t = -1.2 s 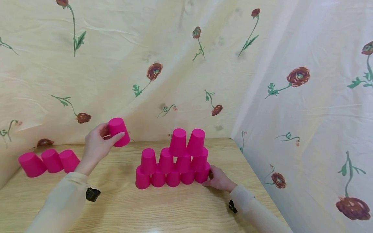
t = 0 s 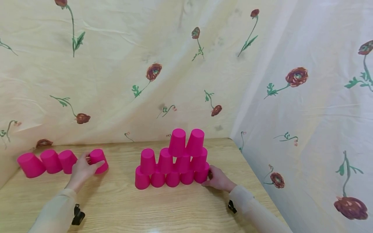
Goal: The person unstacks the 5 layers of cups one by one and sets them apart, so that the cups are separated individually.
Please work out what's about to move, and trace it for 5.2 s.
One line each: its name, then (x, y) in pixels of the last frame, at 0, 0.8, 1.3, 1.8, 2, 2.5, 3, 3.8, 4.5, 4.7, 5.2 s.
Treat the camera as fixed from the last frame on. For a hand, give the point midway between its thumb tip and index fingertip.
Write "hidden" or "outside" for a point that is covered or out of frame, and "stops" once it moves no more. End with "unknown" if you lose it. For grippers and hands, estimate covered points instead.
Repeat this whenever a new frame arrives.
pink plastic cup: (99, 161) (93, 162) (90, 161) (87, 161) (87, 160) (83, 161) stops
left hand: (103, 158) (97, 161) (93, 160) (90, 160) (91, 160) (93, 145) (109, 131) (155, 137) (177, 138) (178, 138) (180, 138)

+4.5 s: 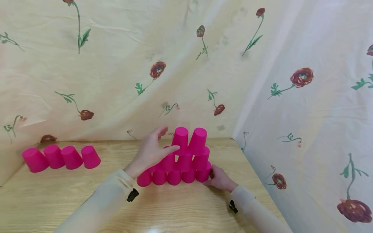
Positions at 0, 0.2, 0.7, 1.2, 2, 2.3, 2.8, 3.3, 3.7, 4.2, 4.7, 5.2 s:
pink plastic cup: (180, 140) (180, 140) (180, 140) (180, 140) (181, 140) (178, 138) (163, 129) (140, 126) (127, 128) (117, 140) (111, 148) (108, 154)
left hand: (179, 137) (181, 136) (183, 137) (183, 138) (186, 140) (185, 138) (168, 128) (144, 125) (131, 127) (120, 139) (115, 148) (113, 153)

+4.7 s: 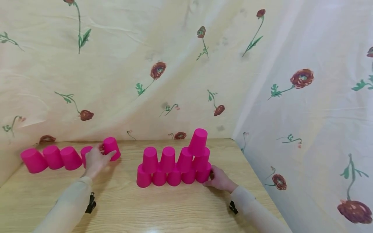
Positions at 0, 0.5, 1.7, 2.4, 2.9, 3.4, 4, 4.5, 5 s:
pink plastic cup: (198, 142) (198, 142) (198, 142) (198, 142) (198, 142) (198, 142) (199, 140) (196, 138) (186, 133)
left hand: (115, 148) (113, 154) (135, 129) (171, 127) (189, 131) (203, 137) (207, 139) (205, 137) (194, 131)

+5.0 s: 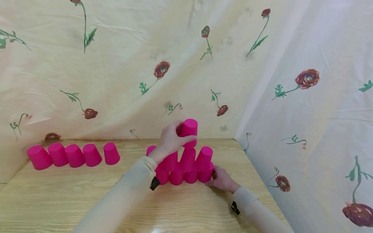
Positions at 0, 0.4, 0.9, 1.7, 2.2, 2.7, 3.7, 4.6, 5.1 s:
pink plastic cup: (189, 133) (169, 130) (142, 139) (107, 174) (82, 180) (52, 183) (28, 179) (23, 176) (24, 175)
left hand: (197, 131) (177, 126) (150, 135) (114, 170) (88, 176) (54, 181) (34, 176) (24, 177) (37, 154)

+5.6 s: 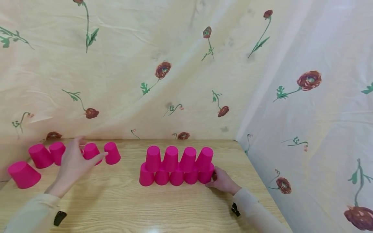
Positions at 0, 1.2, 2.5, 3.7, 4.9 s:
pink plastic cup: (153, 159) (153, 159) (137, 156) (101, 170) (68, 173)
left hand: (101, 145) (158, 154) (144, 153) (107, 166) (70, 169)

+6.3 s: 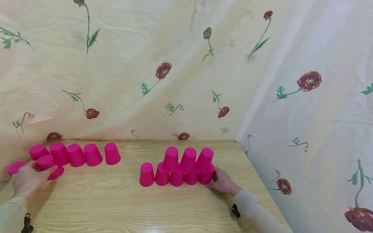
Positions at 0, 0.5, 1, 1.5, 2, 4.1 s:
pink plastic cup: (170, 159) (170, 159) (170, 159) (170, 159) (170, 159) (92, 163)
left hand: (53, 165) (63, 146) (122, 146) (161, 154) (177, 154) (97, 158)

